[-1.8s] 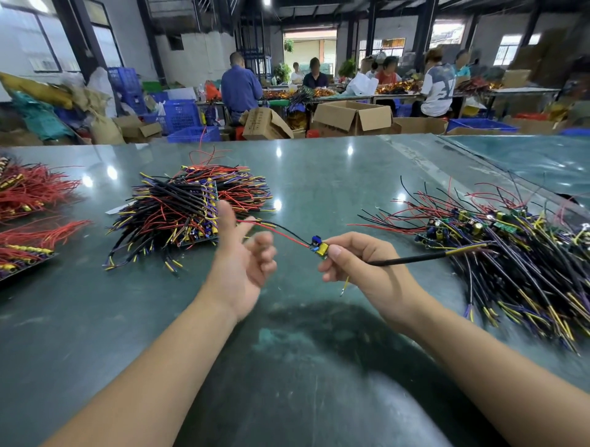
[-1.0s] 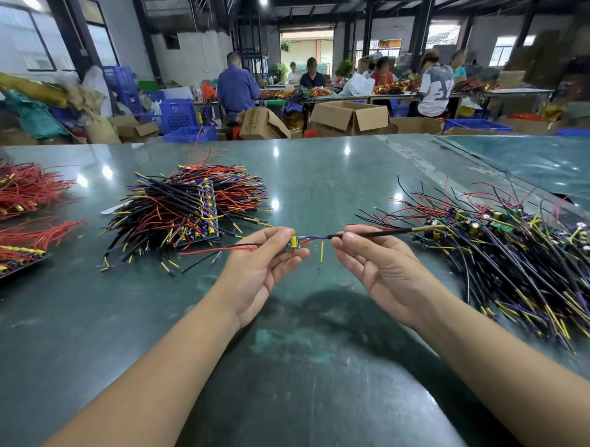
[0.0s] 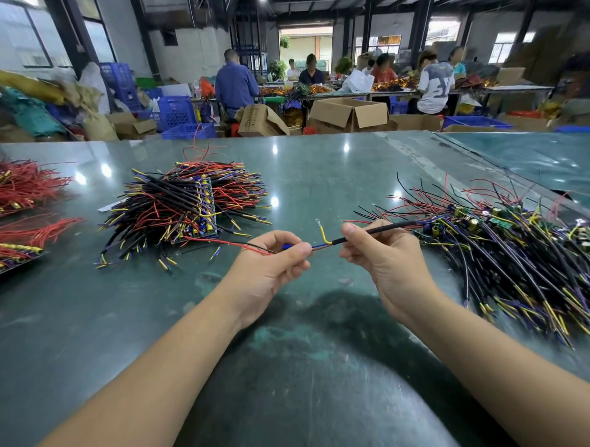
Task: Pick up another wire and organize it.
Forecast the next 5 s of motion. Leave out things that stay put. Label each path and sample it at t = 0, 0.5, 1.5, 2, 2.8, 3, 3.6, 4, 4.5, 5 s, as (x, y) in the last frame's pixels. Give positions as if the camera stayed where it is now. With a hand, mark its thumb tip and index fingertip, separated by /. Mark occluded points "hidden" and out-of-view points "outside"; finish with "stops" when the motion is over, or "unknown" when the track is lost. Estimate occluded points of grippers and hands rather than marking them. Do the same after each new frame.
small circuit board with black cable and red lead: (301, 248) (293, 257) (302, 248) (306, 248) (300, 262) (299, 258) (291, 236) (255, 223) (289, 245) (274, 226)
left hand: (308, 248)/(301, 243) (309, 245)/(304, 255) (308, 249)/(309, 243) (309, 250)/(318, 242) (319, 269)/(316, 263) (309, 263)/(306, 255) (295, 239)/(288, 229) (257, 224)/(249, 218) (289, 247)/(283, 238) (273, 227)/(267, 219)
right hand: (343, 227)/(349, 236) (315, 251)/(329, 258) (334, 233)/(344, 246) (331, 245)/(335, 243) (320, 270)/(338, 257) (318, 260)/(331, 251) (376, 208)/(373, 208) (376, 212)/(373, 214) (378, 214)/(377, 207) (374, 214)/(376, 209)

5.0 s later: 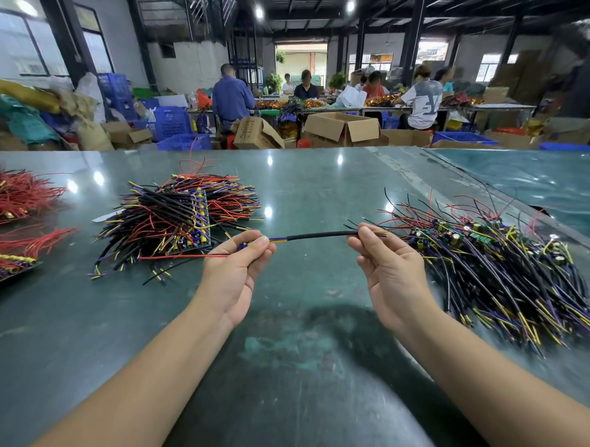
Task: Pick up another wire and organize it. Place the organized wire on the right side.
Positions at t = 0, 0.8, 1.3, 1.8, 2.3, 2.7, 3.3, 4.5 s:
small circuit board with black cable and red lead: (267, 241) (280, 252) (297, 206) hidden hidden hidden hidden hidden
left hand: (266, 241)/(260, 234) (280, 243)/(286, 237) (264, 222)/(264, 203) (251, 227)/(254, 213) (229, 262)/(212, 244) (223, 260)/(220, 262) (203, 231)/(179, 243) (154, 223)/(167, 225)
right hand: (361, 230)/(363, 226) (322, 257)/(326, 260) (348, 232)/(343, 221) (512, 258)/(519, 237) (356, 261)/(339, 265) (352, 263)/(335, 268) (360, 263)/(343, 268) (359, 262)/(343, 263)

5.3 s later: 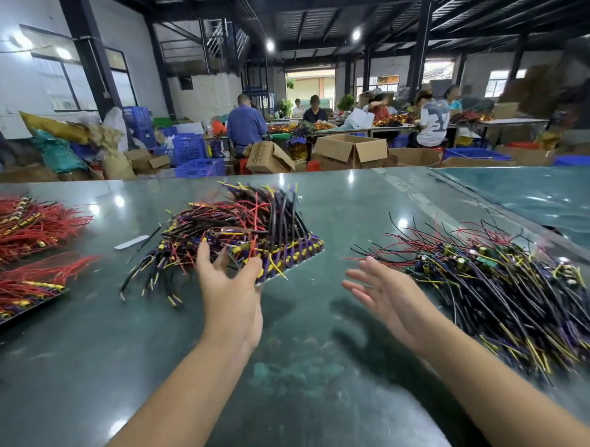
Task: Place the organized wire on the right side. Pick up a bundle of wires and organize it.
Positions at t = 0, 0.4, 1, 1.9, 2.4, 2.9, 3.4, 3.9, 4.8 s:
panel of wired circuit boards: (272, 241) (327, 269) (315, 280) (312, 272) (313, 270) (281, 267) (210, 243) (155, 251) (286, 250)
section of wired circuit board panel: hidden hidden hidden hidden hidden (329, 268) (336, 261) (236, 221) (206, 259)
left hand: (256, 259)/(208, 236) (295, 280)/(285, 253) (295, 268)/(309, 276) (292, 274)/(308, 278) (287, 264)/(310, 273) (276, 260)/(301, 269) (203, 235)/(221, 239) (148, 244)/(156, 262) (289, 270)/(285, 251)
right hand: (363, 261)/(354, 262) (358, 275)/(344, 275) (342, 284)/(335, 286) (352, 277)/(339, 277) (353, 276)/(341, 274) (346, 277)/(333, 272) (372, 267)/(362, 266) (251, 221)/(250, 224) (318, 269)/(309, 264)

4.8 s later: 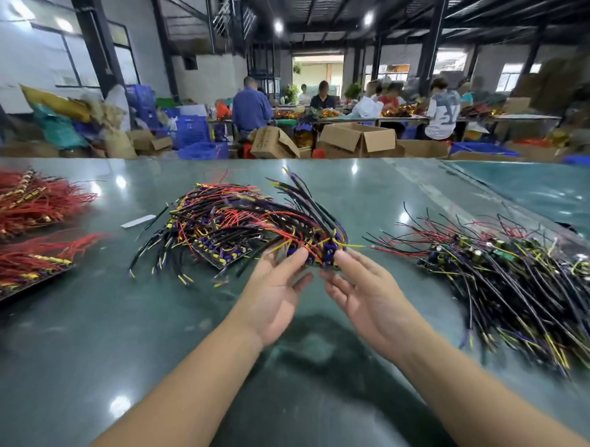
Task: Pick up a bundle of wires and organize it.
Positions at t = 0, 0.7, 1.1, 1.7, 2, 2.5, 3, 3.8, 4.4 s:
panel of wired circuit boards: (306, 235) (314, 262) (315, 263) (312, 267) (313, 269) (311, 270) (309, 266) (234, 261) (234, 271)
short strip of wired circuit boards: hidden hidden hidden hidden hidden hidden hidden (353, 261) (326, 274)
left hand: (306, 255)/(301, 236) (325, 285)/(328, 265) (323, 281)/(325, 266) (315, 281)/(322, 271) (315, 282)/(324, 269) (318, 282)/(328, 273) (316, 279)/(326, 268) (236, 268)/(221, 274) (323, 266)/(324, 248)
right hand: (339, 256)/(329, 250) (338, 274)/(339, 256) (338, 272)/(336, 271) (338, 274)/(335, 276) (344, 277)/(337, 279) (341, 278)/(335, 278) (345, 275)/(335, 272) (357, 259)/(356, 259) (330, 276)/(335, 269)

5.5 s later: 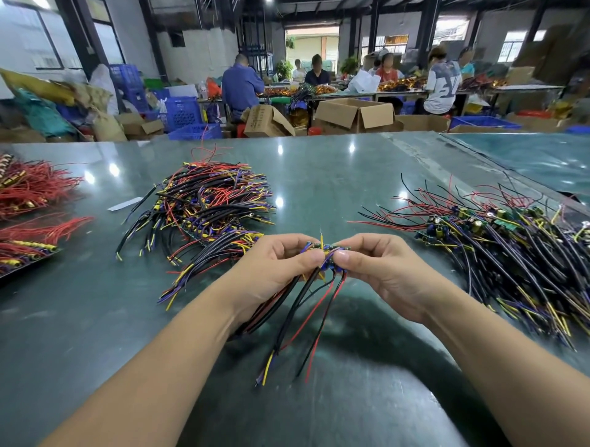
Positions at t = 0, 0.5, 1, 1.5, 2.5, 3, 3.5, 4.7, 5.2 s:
short strip of wired circuit boards: (315, 260) (298, 262) (261, 244) (293, 276) stops
small circuit board with black cable and red lead: hidden (333, 259) (363, 223) (330, 254) (323, 271) (315, 273) (305, 247) (306, 243) (300, 238)
left hand: (323, 256)/(329, 254) (316, 251)/(328, 255) (267, 229)/(257, 203) (320, 244)/(326, 229) (303, 243)/(301, 230) (301, 247)/(300, 247) (289, 227)/(288, 223) (295, 235)/(307, 233) (287, 228)/(298, 226)
right hand: (339, 261)/(330, 258) (336, 252)/(320, 250) (371, 217)/(363, 210) (328, 249)/(320, 252) (313, 277)/(325, 255) (304, 282)/(320, 259) (313, 266)/(317, 274) (327, 260)/(323, 267) (325, 259)/(327, 266)

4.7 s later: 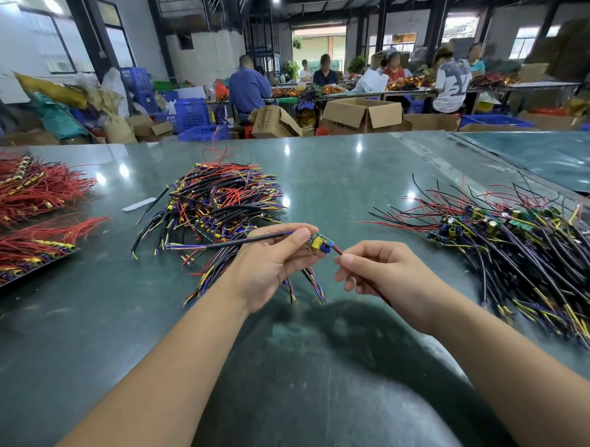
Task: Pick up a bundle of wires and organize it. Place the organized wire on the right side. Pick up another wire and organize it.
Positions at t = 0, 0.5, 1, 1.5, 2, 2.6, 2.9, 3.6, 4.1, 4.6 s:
short strip of wired circuit boards: (310, 278) (310, 278) (310, 278) (310, 278) (310, 278) (310, 278) (310, 278) (310, 278) (268, 242) (313, 238)
small circuit board with black cable and red lead: (320, 243) (313, 238) (321, 242) (327, 244) (316, 221) (368, 222) (430, 188) hidden hidden hidden
left hand: (308, 235)/(320, 233) (300, 228)/(311, 226) (296, 225)/(313, 228) (273, 208)/(317, 246) (267, 207)/(310, 223) (370, 254)/(362, 212) (348, 264)/(344, 205) (293, 229)/(303, 204) (255, 248)/(264, 233) (324, 237)/(319, 233)
right hand: (340, 260)/(336, 267) (338, 259)/(341, 267) (361, 253)/(358, 260) (369, 246)/(366, 260) (364, 234)/(351, 228) (357, 223)/(348, 229) (418, 197)/(423, 194) (574, 178)/(552, 171) (357, 270)/(340, 262) (345, 248)/(348, 214)

